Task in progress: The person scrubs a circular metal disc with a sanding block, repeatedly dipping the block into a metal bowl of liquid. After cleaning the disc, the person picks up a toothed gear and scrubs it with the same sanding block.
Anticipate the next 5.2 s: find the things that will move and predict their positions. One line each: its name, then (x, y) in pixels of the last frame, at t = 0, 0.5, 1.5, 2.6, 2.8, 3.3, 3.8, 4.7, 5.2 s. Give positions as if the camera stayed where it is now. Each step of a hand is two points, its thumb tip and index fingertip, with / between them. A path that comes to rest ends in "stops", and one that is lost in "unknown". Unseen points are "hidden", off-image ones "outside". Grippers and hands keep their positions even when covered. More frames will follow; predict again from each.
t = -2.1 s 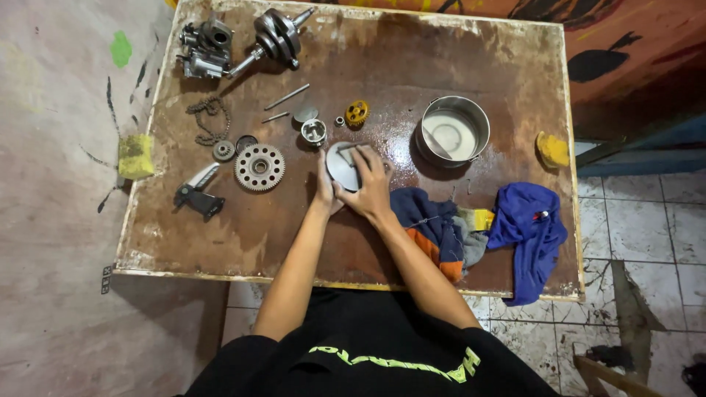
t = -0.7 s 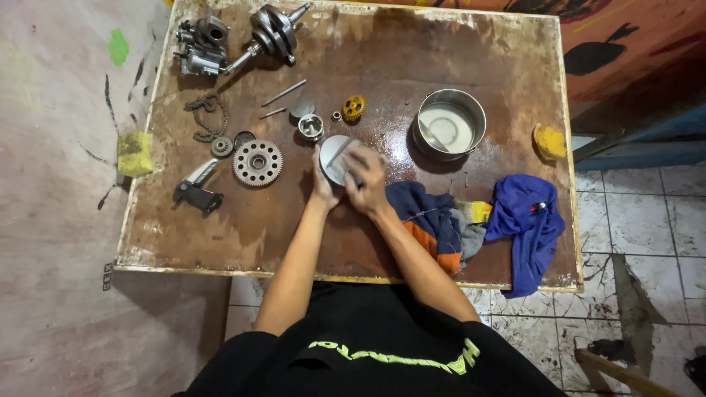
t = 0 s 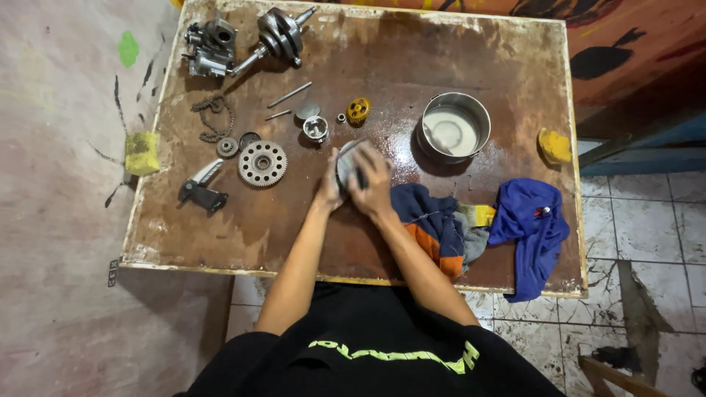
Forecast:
smooth silver metal disc: (352, 165) (349, 166) (342, 162) (354, 167) (356, 167) (360, 163) (358, 177) (331, 159) (346, 160)
grey sanding block: (353, 161) (346, 164) (359, 168) (360, 167) (361, 160) (352, 173) (359, 166) (349, 171) (341, 178)
left hand: (329, 152)/(355, 147) (330, 152)/(353, 149) (307, 158)/(341, 143) (318, 157)/(353, 135) (322, 158)/(356, 138) (332, 167)/(361, 140) (348, 162)/(366, 140) (302, 157)/(328, 138) (308, 154)/(340, 138)
right hand: (346, 176)/(350, 152) (343, 181)/(346, 157) (348, 194)/(352, 169) (348, 196)/(356, 164) (349, 192)/(354, 162) (348, 199)/(351, 169) (362, 187)/(364, 160) (348, 194)/(355, 175) (340, 205)/(343, 178)

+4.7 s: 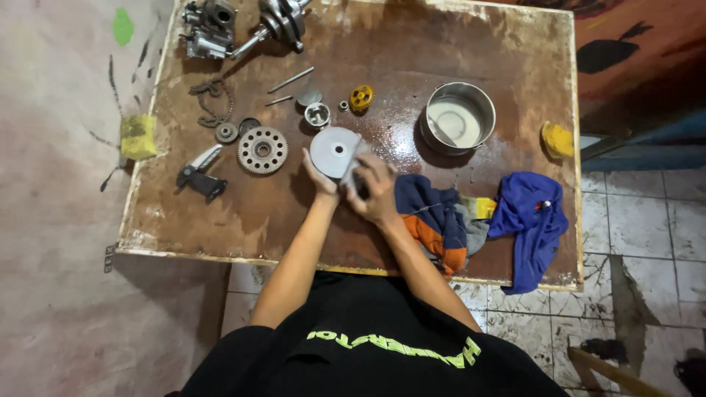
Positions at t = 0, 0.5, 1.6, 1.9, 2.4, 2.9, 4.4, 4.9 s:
smooth silver metal disc: (335, 151) (350, 152) (350, 159) (345, 157) (344, 154) (345, 151) (350, 155) (349, 155)
grey sanding block: (353, 164) (345, 172) (434, 125) (464, 105) (449, 117) (335, 161) (350, 147) (349, 151)
left hand: (306, 148)/(332, 130) (312, 145)/(344, 130) (309, 142)/(355, 126) (305, 143)/(347, 126) (304, 143)/(346, 125) (315, 140)/(347, 125) (335, 148)/(359, 137) (338, 147)/(354, 133)
right hand: (351, 188)/(359, 169) (342, 198)/(347, 172) (427, 121)/(430, 110) (457, 106)/(467, 103) (446, 134)/(449, 117) (341, 181)/(332, 152) (338, 175)/(355, 139) (343, 182)/(353, 147)

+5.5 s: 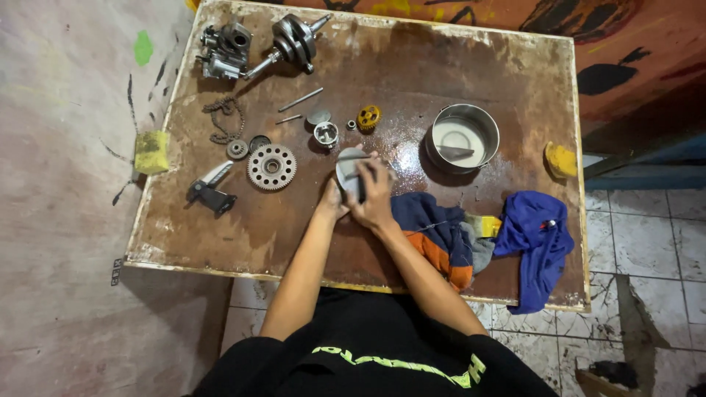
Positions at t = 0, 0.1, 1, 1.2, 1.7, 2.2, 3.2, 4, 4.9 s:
left hand: (333, 172)/(357, 143) (337, 165)/(358, 142) (351, 167)/(360, 153) (344, 161)/(357, 151) (343, 171)/(361, 163) (344, 162)/(362, 158) (336, 161)/(352, 156) (352, 167)/(354, 157) (346, 170)/(358, 159)
right hand: (349, 189)/(358, 163) (339, 198)/(338, 173) (348, 179)/(358, 157) (336, 203)/(339, 175) (339, 211)/(339, 182) (343, 210)/(342, 184) (352, 190)/(361, 163) (350, 192)/(357, 166) (351, 191)/(344, 170)

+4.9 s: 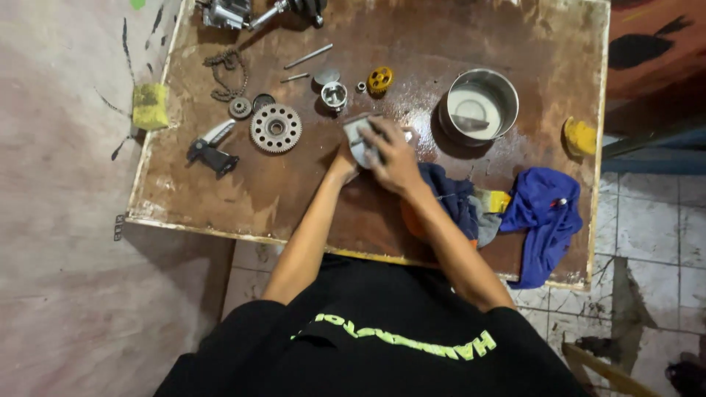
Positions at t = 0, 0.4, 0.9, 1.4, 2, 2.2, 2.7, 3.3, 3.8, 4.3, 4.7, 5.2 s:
smooth silver metal disc: (365, 142) (363, 124) (346, 71) stops
grey sanding block: (360, 130) (383, 134) (482, 94) (464, 98) (466, 88) (485, 80) (433, 86) (419, 110) (404, 108) (410, 107) (412, 112) (407, 121)
large toothed steel gear with holes: (276, 128) (276, 128) (276, 128) (276, 128) (285, 109) (285, 113) (350, 83) (369, 78) (378, 101) (377, 91) (369, 96) (367, 104)
left hand: (360, 130)/(373, 119) (360, 120)/(361, 110) (327, 103)/(328, 93) (347, 66)/(323, 64) (301, 126)/(274, 91) (297, 118)/(276, 101) (302, 87)/(349, 69) (357, 81)/(363, 74) (372, 100)/(365, 95) (373, 105)/(358, 86) (367, 100)/(342, 91) (365, 108)/(353, 99)
right hand: (367, 152)/(361, 129) (392, 148)/(387, 134) (477, 107)/(488, 98) (461, 107)/(460, 96) (462, 96)/(466, 85) (480, 83)/(485, 72) (425, 88)/(429, 83) (409, 112)/(420, 92) (402, 110)/(399, 92) (404, 104)/(403, 93) (402, 108)/(403, 96) (397, 117)/(398, 108)

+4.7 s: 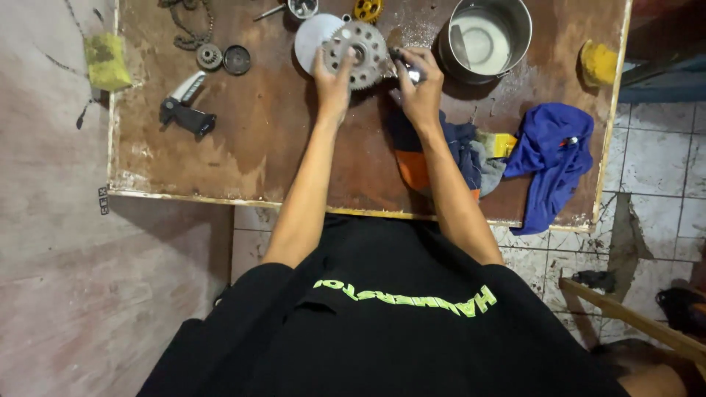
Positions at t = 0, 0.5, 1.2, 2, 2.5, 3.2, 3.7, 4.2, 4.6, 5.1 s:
grey sanding block: (408, 67) (403, 80) (400, 82) (400, 81) (400, 83) (388, 85) (392, 78) (350, 88) (381, 55) (384, 57)
large toothed steel gear with holes: (355, 55) (354, 70) (355, 71) (355, 76) (355, 76) (356, 76) (371, 70) (379, 75) stops
left hand: (355, 52)/(325, 41) (353, 65)/(338, 53) (350, 64)/(337, 52) (349, 67)/(335, 56) (354, 69)/(338, 55) (311, 60)/(342, 48) (339, 58)/(369, 46) (346, 73)/(363, 63) (354, 68)/(376, 61) (356, 74)/(374, 60)
right hand: (397, 62)/(398, 48) (391, 74)/(392, 63) (398, 79)/(395, 66) (396, 83)/(393, 67) (396, 81)/(395, 63) (374, 97)/(367, 73) (386, 103)/(381, 88) (362, 117)/(356, 82) (369, 102)/(387, 65) (371, 94)/(381, 62)

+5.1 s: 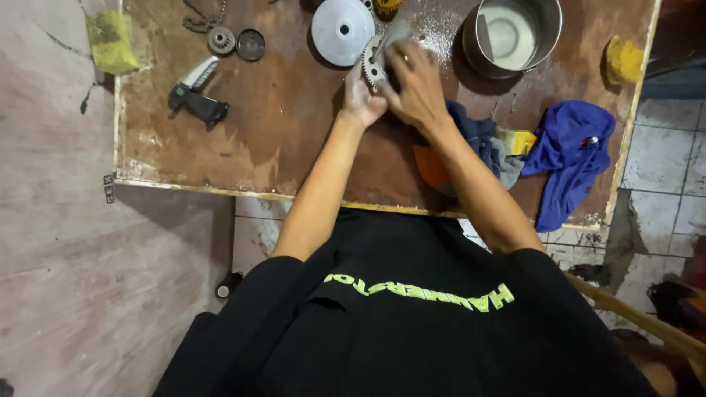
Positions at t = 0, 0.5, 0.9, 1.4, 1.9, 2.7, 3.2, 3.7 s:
smooth silver metal disc: (342, 31) (342, 31) (342, 31) (342, 31) (342, 31) (385, 51) (388, 49) (402, 45)
grey sanding block: (393, 44) (376, 79) (446, 83) (510, 26) (500, 25) (488, 29) stops
large toothed steel gear with holes: (381, 64) (387, 63) (367, 75) (280, 57) stops
left hand: (362, 61)/(381, 46) (362, 57)/(386, 57) (347, 65)/(366, 52) (266, 44)/(261, 47) (302, 51)/(272, 35) (309, 46)/(364, 35) (334, 42)/(377, 26) (336, 24)/outside
right hand: (378, 83)/(390, 49) (377, 114)/(373, 82) (440, 78)/(436, 74) (510, 25)/(521, 14) (494, 30)/(505, 20) (490, 29)/(499, 22) (493, 26)/(501, 23) (493, 30)/(503, 27)

